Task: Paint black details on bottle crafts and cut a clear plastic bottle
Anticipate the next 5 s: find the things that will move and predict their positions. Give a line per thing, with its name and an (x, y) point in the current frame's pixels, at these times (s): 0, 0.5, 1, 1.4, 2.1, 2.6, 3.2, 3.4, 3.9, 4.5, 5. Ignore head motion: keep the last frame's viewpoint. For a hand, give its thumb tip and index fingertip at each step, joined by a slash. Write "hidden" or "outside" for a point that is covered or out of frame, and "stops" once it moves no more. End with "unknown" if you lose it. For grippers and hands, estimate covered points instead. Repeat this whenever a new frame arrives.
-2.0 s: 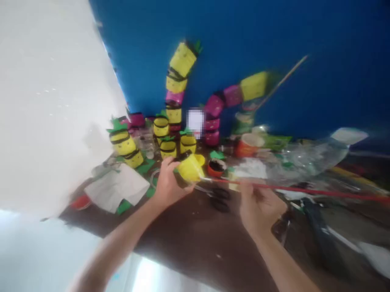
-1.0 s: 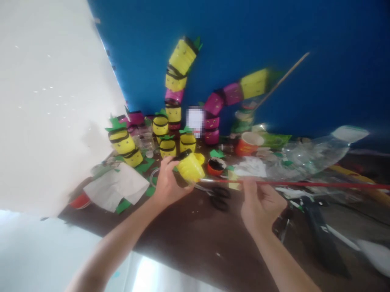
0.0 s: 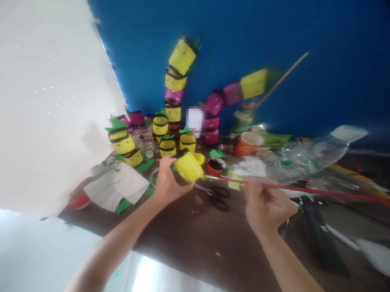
long red paintbrush: (271, 186) (269, 185) (269, 187) (268, 193) (259, 198) (257, 205) (253, 209) (254, 211) (241, 222) (256, 214) (249, 216)
right hand: (247, 178)/(239, 181) (245, 176)/(239, 181) (243, 180)/(234, 182) (239, 181)/(231, 184) (231, 184)/(227, 187) (228, 189)/(225, 194) (221, 191)/(221, 193) (224, 192)/(222, 195) (212, 195)/(213, 197) (224, 192)/(223, 196) (220, 192)/(220, 197)

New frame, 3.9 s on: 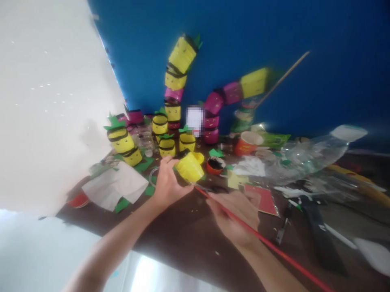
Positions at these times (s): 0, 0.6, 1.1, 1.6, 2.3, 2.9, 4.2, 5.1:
yellow painted bottle cup with black rim: (190, 168) (189, 167) (188, 167) (192, 170) (201, 186) (201, 188) (199, 183) (186, 167)
long red paintbrush: (241, 222) (256, 214) (249, 216) (270, 196) (225, 193) (221, 189) (251, 195) (257, 188)
left hand: (192, 181)/(179, 160) (191, 179)/(177, 159) (191, 179)/(177, 159) (192, 183)/(182, 163) (193, 199)/(197, 190) (196, 201)/(198, 188) (196, 205)/(176, 158) (187, 179)/(172, 152)
right hand: (212, 194)/(213, 197) (224, 192)/(223, 195) (220, 192)/(220, 196) (248, 182)/(243, 176) (199, 216)/(205, 187) (205, 200)/(202, 192) (222, 205)/(254, 161) (235, 180)/(229, 182)

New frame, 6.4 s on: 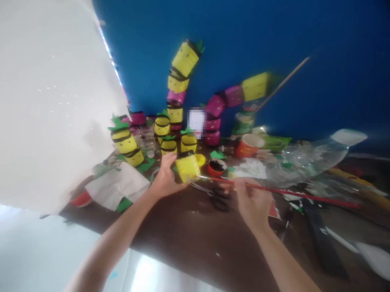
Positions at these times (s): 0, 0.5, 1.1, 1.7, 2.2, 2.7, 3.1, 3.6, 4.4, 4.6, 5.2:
yellow painted bottle cup with black rim: (188, 168) (188, 168) (188, 167) (187, 167) (186, 166) (188, 166) (187, 167) (188, 167) (186, 166) (186, 166) (179, 160)
long red paintbrush: (262, 188) (263, 188) (265, 189) (267, 190) (264, 189) (258, 188) (260, 188) (268, 189) (263, 187) (264, 186) (251, 171)
left hand: (189, 180)/(176, 155) (189, 180)/(176, 156) (189, 180)/(176, 157) (188, 179)/(175, 156) (188, 179)/(174, 155) (189, 179)/(174, 155) (188, 180)/(174, 155) (188, 179)/(173, 155) (187, 178)/(172, 154) (188, 178)/(172, 154) (183, 170)/(166, 152)
right hand: (236, 177)/(228, 183) (239, 176)/(229, 185) (243, 177)/(230, 184) (243, 178)/(232, 185) (241, 177)/(232, 186) (237, 180)/(231, 183) (240, 179)/(234, 183) (243, 179)/(236, 183) (241, 176)/(233, 186) (244, 177)/(235, 185) (223, 162)/(218, 164)

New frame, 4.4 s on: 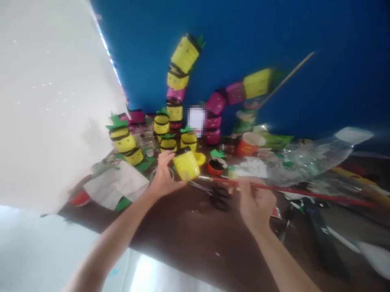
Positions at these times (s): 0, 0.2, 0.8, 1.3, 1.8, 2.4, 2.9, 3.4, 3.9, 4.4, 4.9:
yellow painted bottle cup with black rim: (186, 165) (186, 165) (179, 159) (177, 158) (181, 161) (186, 164) stops
long red paintbrush: (264, 187) (265, 186) (252, 170) (226, 158) (266, 176) (250, 200) (248, 205) (250, 212) (249, 210) (242, 214) (248, 213)
left hand: (187, 178)/(172, 153) (187, 178)/(172, 153) (183, 169)/(165, 151) (183, 169)/(163, 153) (185, 172)/(168, 152) (185, 174)/(179, 158) stops
right hand: (242, 175)/(234, 185) (245, 176)/(236, 184) (223, 161)/(218, 163) (208, 157)/(205, 162) (241, 165)/(237, 167) (223, 187)/(218, 187) (225, 190)/(218, 191) (224, 195)/(218, 196) (224, 195)/(219, 196) (219, 195)/(214, 198) (224, 194)/(219, 196)

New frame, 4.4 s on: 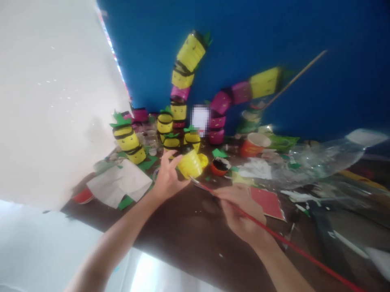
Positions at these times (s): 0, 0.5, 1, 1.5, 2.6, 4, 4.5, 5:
long red paintbrush: (249, 217) (255, 216) (263, 205) (246, 218) (245, 223) (266, 207) (272, 204) (250, 223)
right hand: (225, 196)/(220, 199) (229, 195)/(225, 197) (237, 190)/(232, 190) (225, 197)/(219, 198) (224, 200)/(220, 203) (236, 193)/(232, 193) (247, 191)/(240, 193) (226, 201)/(220, 201)

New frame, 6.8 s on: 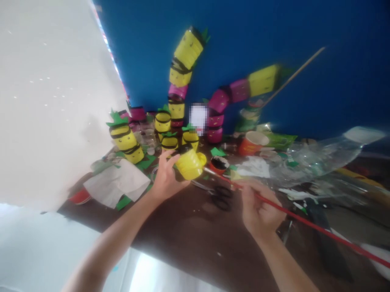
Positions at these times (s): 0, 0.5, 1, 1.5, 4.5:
long red paintbrush: (268, 201) (275, 192) (272, 195) (272, 193) (290, 182)
right hand: (245, 187)/(237, 186) (254, 184)/(246, 184) (252, 185)/(242, 186) (248, 183)/(239, 183) (279, 172)/(266, 176)

